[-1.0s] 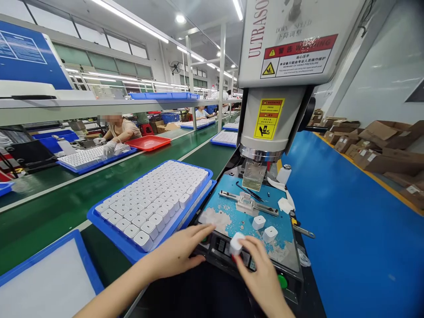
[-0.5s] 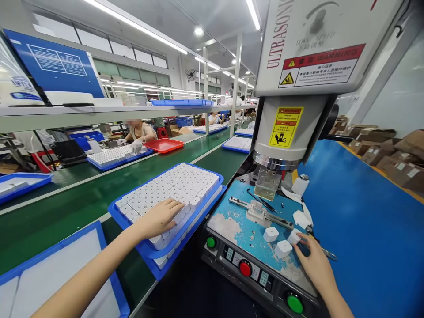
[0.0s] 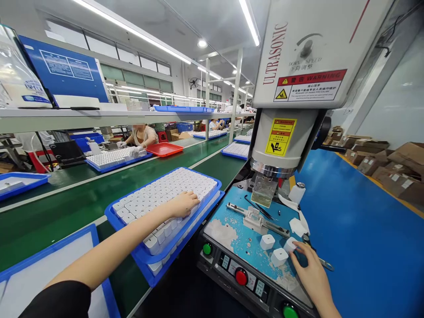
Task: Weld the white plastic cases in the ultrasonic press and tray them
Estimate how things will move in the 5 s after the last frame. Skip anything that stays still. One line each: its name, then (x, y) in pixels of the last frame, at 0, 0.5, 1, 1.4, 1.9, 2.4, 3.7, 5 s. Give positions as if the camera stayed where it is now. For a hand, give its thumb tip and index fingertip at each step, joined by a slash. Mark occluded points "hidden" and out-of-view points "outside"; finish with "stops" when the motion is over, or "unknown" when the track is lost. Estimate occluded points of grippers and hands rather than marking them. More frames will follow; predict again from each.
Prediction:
white plastic case: hidden (193, 206) (228, 259) (262, 279) (294, 266) stops
white plastic case: hidden hidden hidden hidden hidden (201, 198) (255, 236) (257, 238)
left hand: (189, 211)/(199, 206) (189, 212)/(197, 203) (220, 273)/(231, 258) (249, 294)/(264, 273) (197, 213)/(198, 209) (200, 202)/(206, 195) (253, 243)/(259, 230) (200, 196)/(207, 193)
right hand: (291, 252)/(293, 242) (305, 253)/(310, 248) (227, 279)/(221, 260) (263, 291)/(260, 279) (291, 274)/(291, 265) (288, 274)/(296, 266) (287, 272)/(300, 266) (287, 274)/(300, 267)

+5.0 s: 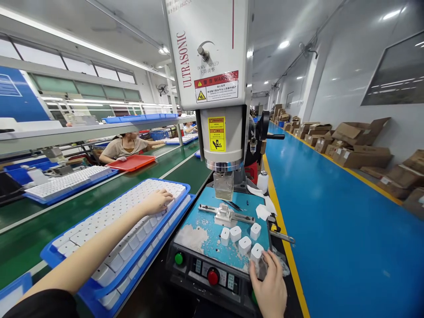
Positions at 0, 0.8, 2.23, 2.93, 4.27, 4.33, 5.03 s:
white plastic case: (168, 200) (216, 224) (219, 228) stops
white plastic case: hidden hidden (177, 192) (207, 223) (214, 226) stops
white plastic case: hidden hidden hidden hidden (182, 190) (182, 189) (206, 224)
left hand: (166, 207)/(175, 202) (212, 227)/(218, 218) (175, 197)/(182, 192) (205, 228)/(213, 219) (178, 193)/(187, 187) (179, 192)/(187, 187) (205, 229)/(213, 218)

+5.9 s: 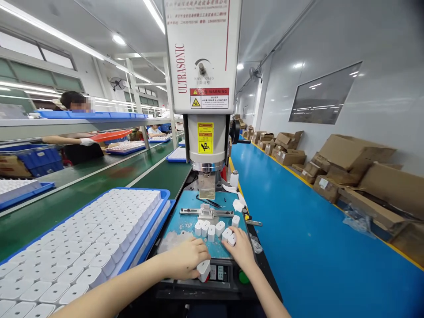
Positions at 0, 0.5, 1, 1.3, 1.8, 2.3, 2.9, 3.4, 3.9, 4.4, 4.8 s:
white plastic case: (236, 221) (234, 224) (236, 223) (235, 223) (241, 242) stops
white plastic case: (203, 269) (203, 274) (204, 270) (204, 263) (202, 248) (209, 249) (211, 235) (214, 206) (214, 209) (207, 211) (207, 211)
left hand: (198, 277)/(210, 262) (197, 284)/(205, 267) (197, 280)/(203, 266) (199, 269)/(206, 256) (198, 255)/(204, 243) (204, 259)/(210, 241) (205, 248)/(208, 229) (205, 265)/(209, 258) (203, 270)/(206, 266) stops
right hand: (226, 240)/(228, 230) (230, 232)/(232, 222) (239, 224)/(233, 218) (235, 224)/(234, 218) (238, 245)/(241, 228) (211, 260)/(207, 248) (214, 240)/(214, 236) (212, 207)/(215, 206) (214, 208)/(215, 209) (208, 209)/(208, 211) (207, 210)/(208, 213)

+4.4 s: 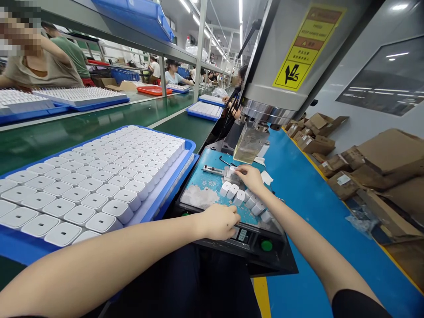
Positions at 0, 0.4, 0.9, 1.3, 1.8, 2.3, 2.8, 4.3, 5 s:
white plastic case: (267, 216) (267, 216) (267, 216) (267, 216) (274, 215) (271, 215) (269, 214) (232, 173) (234, 173)
white plastic case: (233, 172) (233, 173) (234, 173) (234, 173) (234, 173) (234, 173) (234, 172) (201, 178) (202, 179)
left hand: (234, 230)/(234, 226) (233, 231)/(233, 227) (212, 213)/(216, 204) (198, 220)/(197, 205) (193, 224)/(195, 205) (207, 192)/(203, 190) (237, 173)/(230, 170) (207, 180)/(195, 173) (197, 205)/(201, 198)
right hand: (237, 171)/(236, 172) (236, 172)/(236, 175) (260, 193)/(252, 192) (273, 247)/(281, 226) (291, 223)/(284, 214) (283, 215)/(277, 213) (278, 219)/(274, 213) (237, 172)/(233, 174) (248, 241)/(246, 240)

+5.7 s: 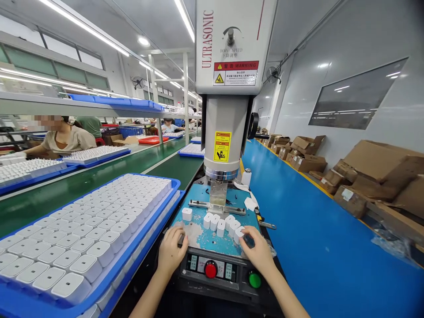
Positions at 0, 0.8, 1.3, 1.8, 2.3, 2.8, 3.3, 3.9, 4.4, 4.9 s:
white plastic case: (217, 204) (220, 202) (186, 217) (184, 221) (183, 222) (183, 219) stops
white plastic case: (239, 234) (246, 231) (249, 222) (222, 201) (213, 204) (216, 205) (216, 205) (216, 205) (219, 203) (195, 217)
left hand: (185, 236)/(187, 236) (221, 197)/(216, 194) (193, 219)/(186, 217) (187, 223)/(180, 222) (180, 230)/(178, 232) (180, 235)/(180, 235) (179, 237)/(182, 238) (204, 215)/(205, 216) (223, 203)/(216, 204) (201, 217)/(195, 218)
right hand: (243, 237)/(241, 234) (252, 232)/(252, 231) (251, 224)/(253, 221) (220, 198)/(224, 199) (215, 202)/(216, 205) (231, 208)/(229, 209) (238, 239)/(235, 231) (241, 228)/(242, 228) (247, 225)/(248, 226) (245, 227)/(247, 227)

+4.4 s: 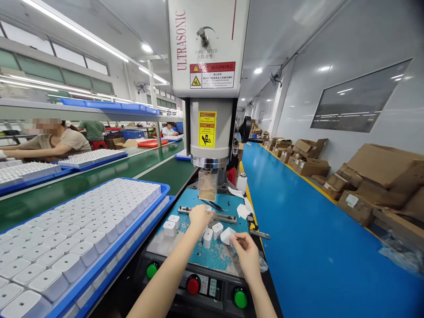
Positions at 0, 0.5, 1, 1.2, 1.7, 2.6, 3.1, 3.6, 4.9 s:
white plastic case: (228, 236) (228, 237) (230, 218) (216, 210) (209, 211) (207, 212) (207, 212) (207, 212) (161, 244)
white plastic case: (209, 210) (180, 227) (165, 239) (165, 238) stops
left hand: (212, 211)/(205, 212) (185, 227)/(179, 227) (166, 248)/(158, 236) (162, 248)/(158, 237) (160, 252)/(161, 246) (156, 251)/(160, 251) (153, 253)/(159, 253) (197, 215)/(198, 219) (155, 251)/(160, 234)
right hand: (233, 237)/(235, 238) (232, 239)/(235, 239) (230, 222)/(232, 222) (214, 209)/(216, 212) (207, 209)/(209, 212) (216, 279)/(214, 269) (217, 234)/(215, 228) (224, 228)/(225, 226) (224, 231)/(225, 229)

